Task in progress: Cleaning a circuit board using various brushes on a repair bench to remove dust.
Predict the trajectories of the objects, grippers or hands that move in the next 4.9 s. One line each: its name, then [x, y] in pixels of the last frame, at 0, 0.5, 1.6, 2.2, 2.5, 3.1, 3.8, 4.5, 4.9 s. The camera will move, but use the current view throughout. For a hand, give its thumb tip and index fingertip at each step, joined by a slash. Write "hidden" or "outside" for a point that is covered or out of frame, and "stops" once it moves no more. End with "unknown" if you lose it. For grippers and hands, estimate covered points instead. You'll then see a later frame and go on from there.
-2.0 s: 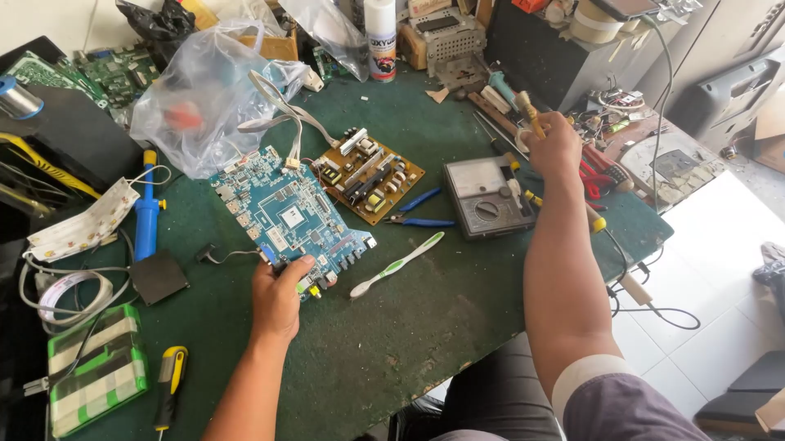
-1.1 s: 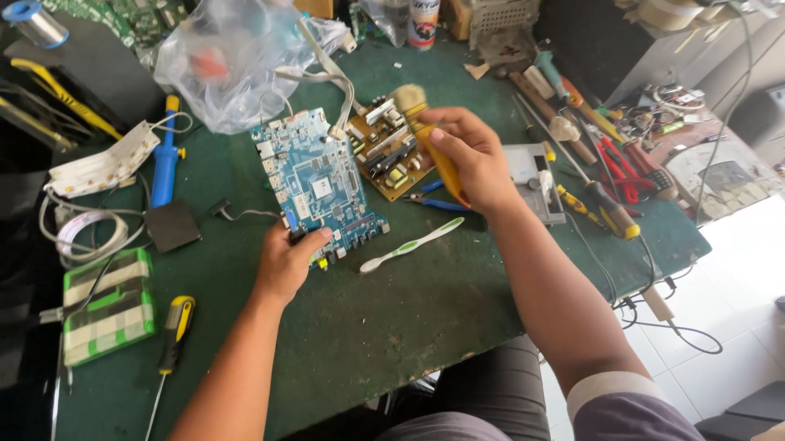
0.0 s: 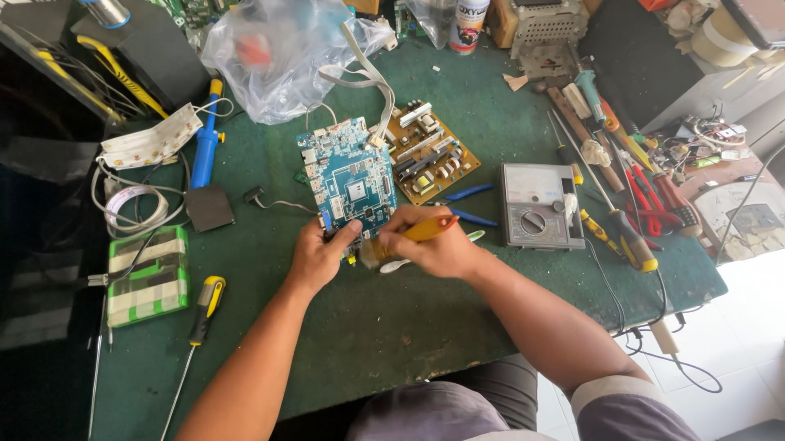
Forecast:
yellow-handled paintbrush: [413, 234] [427, 208] [416, 194] [414, 204] [421, 215] [393, 250] [423, 193] [385, 241] [379, 233]
left hand: [361, 221]/[357, 230] [362, 221]/[356, 231] [334, 206]/[333, 225] [340, 206]/[356, 197] [344, 207]/[360, 201] [337, 211]/[344, 224] stops
right hand: [383, 238]/[382, 234] [393, 214]/[400, 191] [387, 210]/[390, 199] [382, 223]/[388, 217] [386, 225]/[393, 218] [375, 248]/[370, 246] [419, 204]/[415, 188] [362, 252]/[365, 233] [363, 246]/[368, 229]

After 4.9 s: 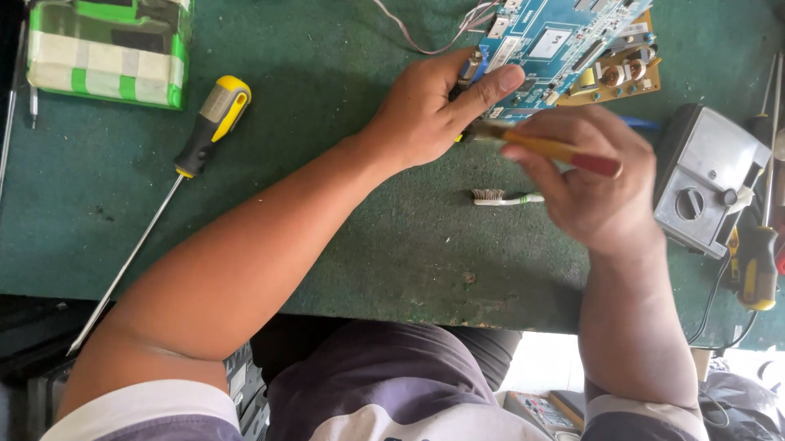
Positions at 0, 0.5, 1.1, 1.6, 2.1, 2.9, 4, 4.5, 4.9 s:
blue circuit board: [548, 45] [546, 44] [545, 43] [544, 48] [550, 45] [542, 9] [538, 18] [540, 49] [531, 42]
yellow-handled paintbrush: [543, 147] [538, 168] [550, 156] [538, 170] [556, 164] [535, 154] [638, 118] [567, 132] [570, 131]
left hand: [506, 89]/[480, 108] [503, 88]/[482, 106] [505, 86]/[489, 103] [505, 89]/[485, 107] [507, 92]/[501, 102] [497, 71]/[470, 99] [493, 70]/[461, 111] [504, 89]/[481, 106] [499, 84]/[479, 104]
right hand: [502, 154]/[526, 131] [499, 159]/[512, 143] [509, 152]/[509, 143] [504, 160]/[503, 148] [510, 157]/[514, 145] [507, 158]/[507, 147] [563, 107]/[581, 88] [526, 146]/[536, 131] [548, 139]/[551, 125]

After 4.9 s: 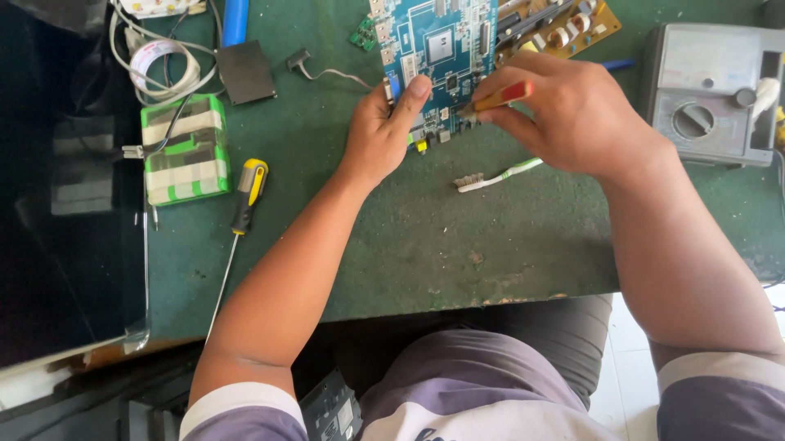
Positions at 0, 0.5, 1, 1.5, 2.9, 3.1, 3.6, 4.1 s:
blue circuit board: [438, 49] [437, 43] [436, 41] [438, 41] [441, 44] [441, 40] [438, 28] [427, 29]
yellow-handled paintbrush: [493, 100] [535, 64] [485, 102] [493, 96] [507, 81] [489, 96] [501, 77] [503, 73]
left hand: [421, 89]/[427, 109] [423, 90]/[428, 107] [419, 86]/[407, 121] [400, 94]/[403, 122] [413, 103]/[414, 121] [426, 104]/[429, 108] [443, 108]/[434, 99] [452, 102]/[410, 118]
right hand: [479, 114]/[476, 103] [486, 83]/[494, 65] [457, 118]/[458, 99] [459, 117]/[460, 91] [475, 110]/[475, 89] [467, 122]/[469, 99] [466, 110]/[467, 84] [467, 109]/[465, 85]

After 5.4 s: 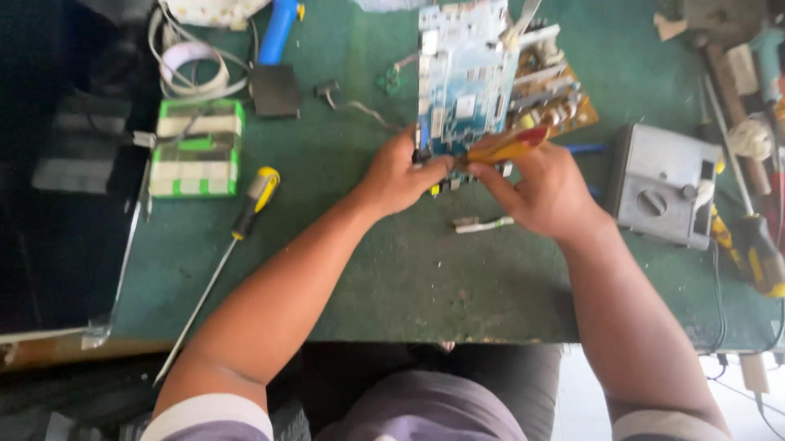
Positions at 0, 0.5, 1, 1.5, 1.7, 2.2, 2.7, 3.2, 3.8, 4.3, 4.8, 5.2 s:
blue circuit board: [465, 92] [467, 93] [473, 96] [477, 98] [482, 102] [485, 102] [482, 101] [472, 104] [468, 101] [434, 79] [417, 79] [428, 85]
yellow-handled paintbrush: [503, 149] [506, 147] [507, 140] [519, 167] [480, 199] [470, 193] [474, 194] [580, 121] [592, 118] [649, 107] [539, 142] [502, 136]
left hand: [450, 160]/[449, 138] [452, 159]/[449, 138] [453, 157]/[452, 143] [456, 165]/[456, 142] [458, 177]/[444, 160] [459, 171]/[454, 153] [457, 169]/[458, 142] [455, 161]/[454, 129] [454, 159]/[446, 148] [429, 134]/[429, 120] [411, 113]/[411, 104] [413, 112]/[418, 97]
right hand: [472, 164]/[476, 147] [473, 164]/[477, 147] [477, 166]/[480, 148] [486, 171]/[486, 154] [462, 187]/[458, 173] [512, 216]/[464, 167] [491, 192]/[462, 163] [529, 126]/[538, 112] [530, 142]/[531, 127] [621, 129]/[613, 96] [521, 161]/[530, 145] [497, 223]/[491, 219]

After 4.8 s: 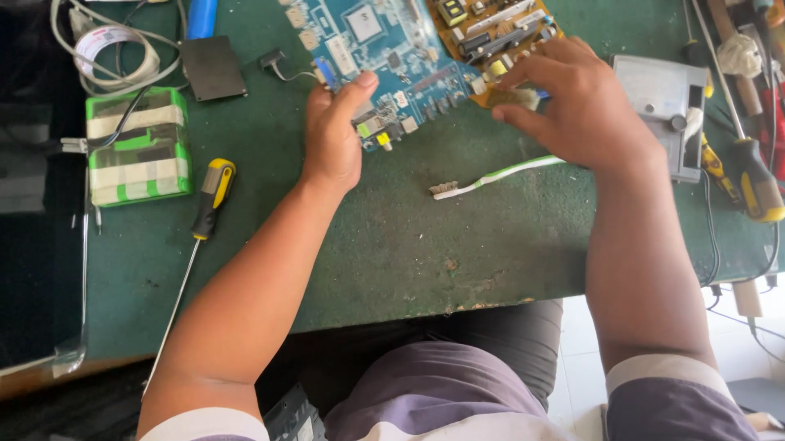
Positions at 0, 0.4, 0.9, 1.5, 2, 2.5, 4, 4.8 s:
blue circuit board: [368, 37] [381, 43] [366, 28] [342, 19] [344, 16] [353, 23] [350, 20] [341, 18]
yellow-handled paintbrush: [505, 94] [455, 92] stops
white and green toothbrush: [497, 175] [479, 181] [468, 121] [476, 118] [475, 128] [494, 109] [469, 103] [466, 109]
left hand: [367, 79]/[367, 67] [369, 77]/[374, 58] [359, 70]/[365, 66] [341, 68]/[343, 56] [344, 68]/[344, 60] [352, 78]/[354, 70] [372, 84]/[364, 71] [368, 80]/[360, 65]
right hand: [495, 117]/[502, 98] [477, 187]/[471, 184] [471, 130]/[472, 128] [485, 125]/[475, 120] [473, 121]/[470, 115] [489, 106]/[489, 98] [475, 108]/[474, 94] [479, 119]/[470, 111]

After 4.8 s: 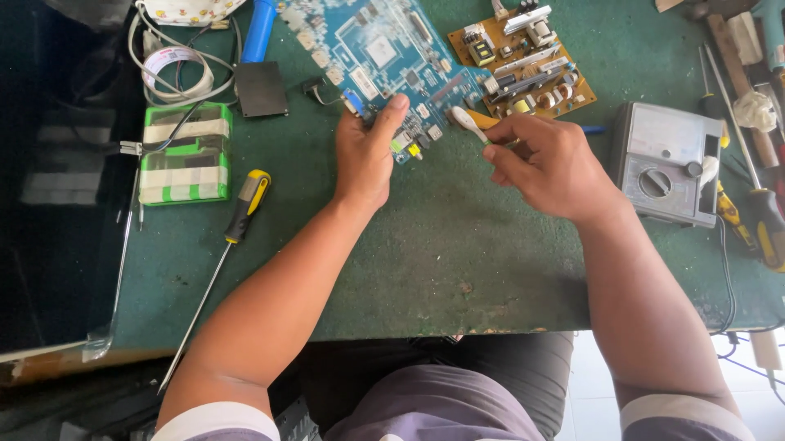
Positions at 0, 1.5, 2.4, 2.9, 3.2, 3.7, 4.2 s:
blue circuit board: [379, 54] [377, 54] [392, 57] [378, 55] [377, 53] [360, 51] [369, 53]
white and green toothbrush: [487, 141] [492, 133] [491, 134] [488, 138] [491, 136] [502, 130] [500, 129]
left hand: [398, 109]/[392, 96] [395, 102]/[393, 101] [402, 106]/[400, 110] [395, 102]/[387, 116] [393, 98]/[393, 100] [378, 96]/[368, 97] [388, 98]/[384, 90]
right hand: [499, 151]/[491, 143] [496, 144]/[500, 143] [493, 144]/[501, 144] [493, 148]/[497, 145] [495, 147]/[500, 149] [506, 140]/[509, 138] [503, 140]/[511, 135]

